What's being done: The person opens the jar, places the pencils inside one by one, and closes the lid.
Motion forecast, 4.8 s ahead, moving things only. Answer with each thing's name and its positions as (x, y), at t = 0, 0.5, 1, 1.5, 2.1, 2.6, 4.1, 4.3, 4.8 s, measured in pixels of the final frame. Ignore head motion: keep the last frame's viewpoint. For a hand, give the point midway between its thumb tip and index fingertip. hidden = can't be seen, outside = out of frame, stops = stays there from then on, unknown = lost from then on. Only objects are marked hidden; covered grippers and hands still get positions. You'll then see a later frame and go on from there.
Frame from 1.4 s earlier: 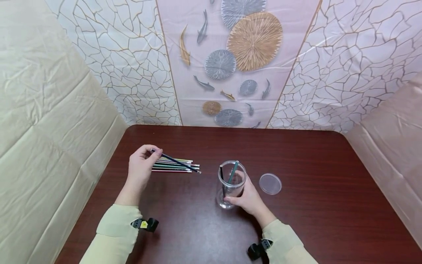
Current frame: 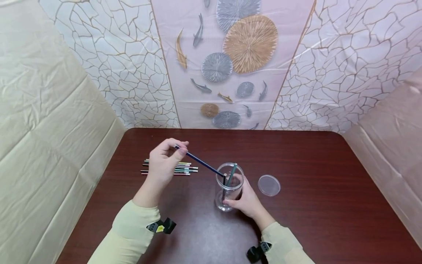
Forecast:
dark blue pencil: (201, 162) (217, 175) (223, 184) (223, 189) stops
red pencil: (175, 175) (175, 175) (175, 175) (175, 175) (175, 175) (175, 175) (166, 176) (167, 174) (163, 163)
left hand: (191, 148) (213, 162) (224, 172) (228, 176) (219, 167) (180, 160) (158, 177) (160, 173) (158, 155)

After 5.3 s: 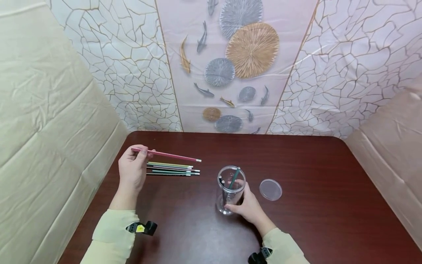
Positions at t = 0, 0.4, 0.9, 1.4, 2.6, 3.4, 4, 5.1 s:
red pencil: (167, 155) (177, 155) (185, 157) (197, 162) (225, 184) (226, 192) stops
left hand: (152, 147) (161, 145) (172, 146) (188, 149) (226, 176) (211, 166) (168, 171) (159, 178)

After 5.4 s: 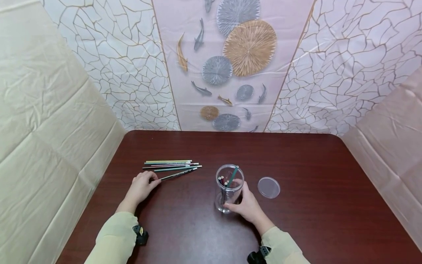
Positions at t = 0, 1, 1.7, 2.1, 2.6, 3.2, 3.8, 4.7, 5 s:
black striped pencil: (175, 175) (175, 167) (180, 159) (182, 157) (184, 156) (192, 160) (210, 169) (221, 180) (222, 185)
left hand: (164, 180) (169, 161) (169, 151) (168, 149) (167, 146) (177, 147) (199, 156) (219, 168) (222, 170)

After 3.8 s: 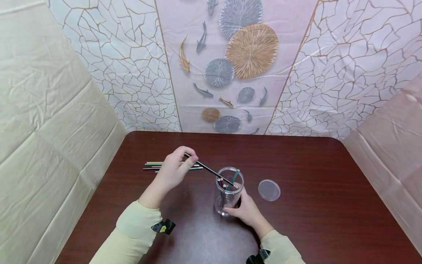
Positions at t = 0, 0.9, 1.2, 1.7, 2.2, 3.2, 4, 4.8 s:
black striped pencil: (211, 171) (221, 182) (223, 187) (223, 194) stops
green striped pencil: (193, 169) (193, 169) (193, 169) (193, 169) (193, 169) (193, 169) (193, 169) (179, 173)
left hand: (200, 158) (220, 170) (223, 172) (219, 168) (212, 164) (194, 161) (170, 171) (167, 178)

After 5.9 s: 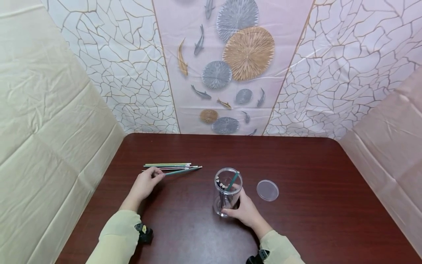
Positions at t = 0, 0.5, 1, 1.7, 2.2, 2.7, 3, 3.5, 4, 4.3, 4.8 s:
green striped pencil: (179, 172) (176, 167) (179, 157) (186, 155) (191, 155) (196, 161) (202, 166) (211, 173) (216, 177) (219, 179) (221, 186)
left hand: (168, 174) (170, 161) (167, 150) (166, 145) (171, 143) (178, 146) (186, 150) (197, 157) (206, 162) (211, 164) (218, 173)

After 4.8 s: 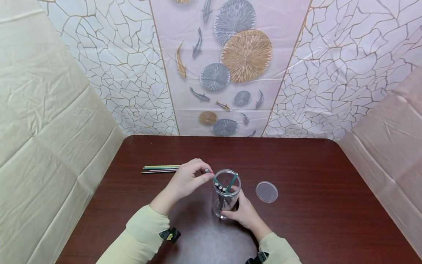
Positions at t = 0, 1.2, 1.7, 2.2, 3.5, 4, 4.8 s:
dark striped pencil: (164, 172) (164, 172) (164, 172) (164, 172) (164, 172) (164, 172) (148, 168)
left hand: (217, 174) (220, 179) (215, 172) (210, 170) (172, 167) (166, 168) (159, 170)

